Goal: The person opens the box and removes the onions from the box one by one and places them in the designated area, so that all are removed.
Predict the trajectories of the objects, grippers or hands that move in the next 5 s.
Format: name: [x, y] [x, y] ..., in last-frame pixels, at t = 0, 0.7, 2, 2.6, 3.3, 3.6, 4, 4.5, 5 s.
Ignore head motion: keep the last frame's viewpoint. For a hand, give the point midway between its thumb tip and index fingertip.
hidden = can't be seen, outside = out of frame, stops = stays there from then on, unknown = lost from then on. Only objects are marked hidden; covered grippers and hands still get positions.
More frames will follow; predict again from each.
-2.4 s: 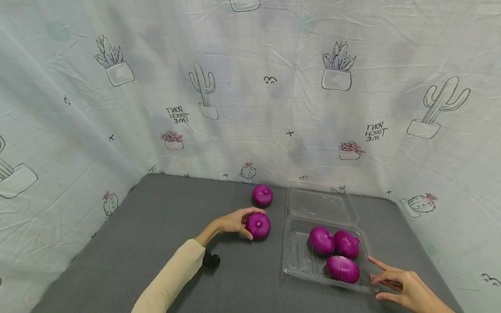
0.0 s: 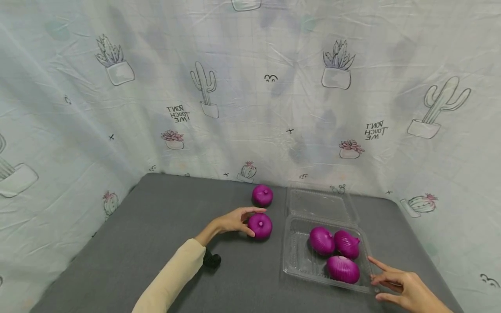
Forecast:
left hand: [258, 225] [258, 229] [253, 222] [254, 210] [297, 224] [311, 232] [317, 231] [318, 231] [324, 236]

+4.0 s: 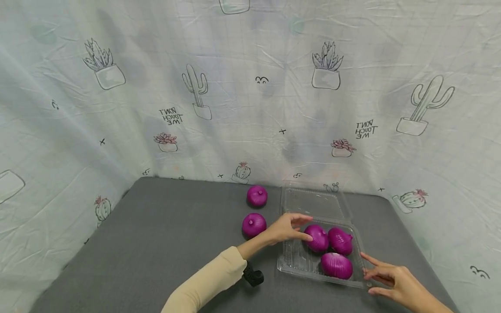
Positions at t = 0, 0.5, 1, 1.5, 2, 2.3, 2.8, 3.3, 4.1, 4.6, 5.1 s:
purple onion: [316, 238] [316, 238] [316, 239] [317, 240] [316, 240] [316, 236] [311, 229] [295, 221] [247, 203] [234, 211] [232, 206]
left hand: [310, 230] [311, 230] [317, 235] [322, 242] [322, 243] [321, 237] [318, 233] [303, 224] [251, 204] [237, 216] [234, 209]

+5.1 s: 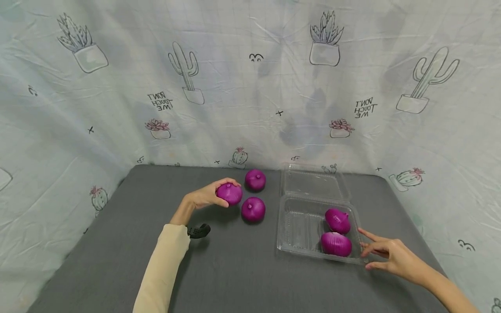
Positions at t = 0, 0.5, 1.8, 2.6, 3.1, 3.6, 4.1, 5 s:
purple onion: [229, 194] [228, 189] [229, 179] stops
left hand: [232, 197] [231, 191] [230, 179] [229, 181] [227, 182] [227, 181] [225, 182] [221, 181]

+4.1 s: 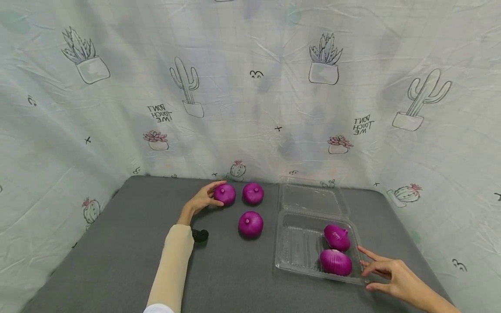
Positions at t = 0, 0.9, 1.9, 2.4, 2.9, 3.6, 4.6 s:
left hand: [222, 194] [219, 193] [207, 199] [224, 211] [263, 230] [311, 247] [338, 262]

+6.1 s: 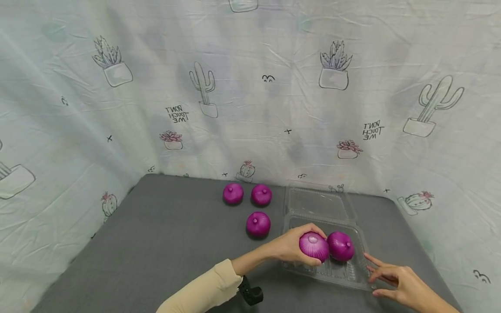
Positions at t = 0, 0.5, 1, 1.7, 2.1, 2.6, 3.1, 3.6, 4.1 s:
purple onion: [314, 248] [306, 242] [305, 243] [310, 249] [309, 249] [304, 250] [296, 246] [267, 233] [243, 253]
left hand: [322, 254] [315, 246] [313, 250] [317, 253] [312, 252] [312, 257] [305, 253] [276, 236] [248, 262]

